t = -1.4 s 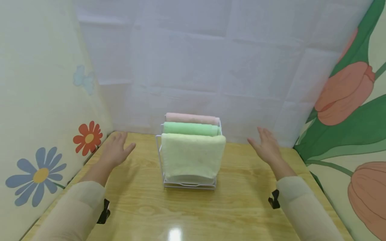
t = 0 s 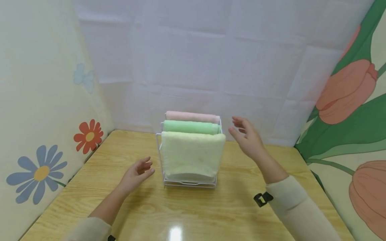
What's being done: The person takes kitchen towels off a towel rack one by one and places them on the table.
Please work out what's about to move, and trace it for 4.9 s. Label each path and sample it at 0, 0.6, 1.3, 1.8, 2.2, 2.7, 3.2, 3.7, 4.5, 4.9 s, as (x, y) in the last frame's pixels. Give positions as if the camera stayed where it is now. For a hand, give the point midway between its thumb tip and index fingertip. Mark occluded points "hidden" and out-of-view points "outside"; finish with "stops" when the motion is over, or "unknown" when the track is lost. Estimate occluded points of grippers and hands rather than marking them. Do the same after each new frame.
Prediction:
pale yellow kitchen towel: (192, 154) (192, 154) (192, 154) (192, 154) (192, 154) (190, 155) (190, 155) (193, 149) (196, 135) (197, 128)
left hand: (141, 162) (149, 174) (153, 180) stops
right hand: (218, 123) (207, 124) (198, 128) (189, 130) (184, 134) (181, 138) (182, 135) (185, 130) (192, 115) (194, 106)

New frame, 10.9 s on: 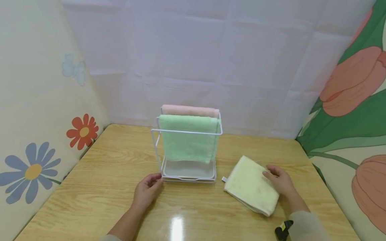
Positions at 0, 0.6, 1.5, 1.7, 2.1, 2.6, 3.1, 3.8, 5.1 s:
pale yellow kitchen towel: (253, 185) (252, 183) (260, 177) (263, 175) (266, 174) (266, 174) (276, 166) (284, 160) (287, 156)
right hand: (251, 168) (241, 180) (245, 178) (250, 176) (241, 179) (231, 184) (242, 174) (253, 168) (255, 166)

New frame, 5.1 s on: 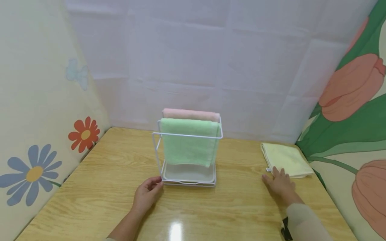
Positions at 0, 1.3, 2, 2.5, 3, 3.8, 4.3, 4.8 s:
right hand: (255, 170) (243, 150) (237, 139) (228, 127) (216, 118) (191, 114) (179, 117) (173, 120)

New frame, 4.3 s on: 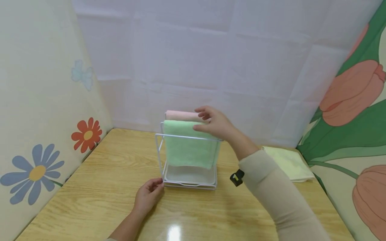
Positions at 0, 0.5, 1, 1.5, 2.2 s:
light green kitchen towel: (191, 144) (191, 144) (191, 145) (191, 143) (189, 133)
right hand: (182, 119) (175, 122) (174, 126) (175, 124) (177, 114)

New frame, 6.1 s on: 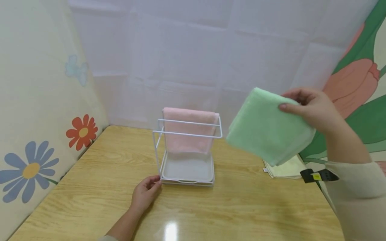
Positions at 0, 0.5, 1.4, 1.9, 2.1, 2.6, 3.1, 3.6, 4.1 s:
light green kitchen towel: (269, 127) (265, 142) (256, 171) (252, 183) (251, 187) (249, 184) (247, 183) (245, 191) (244, 193)
right hand: (265, 103) (257, 122) (245, 152) (242, 164) (240, 168) (237, 162) (235, 159) (232, 167) (235, 168)

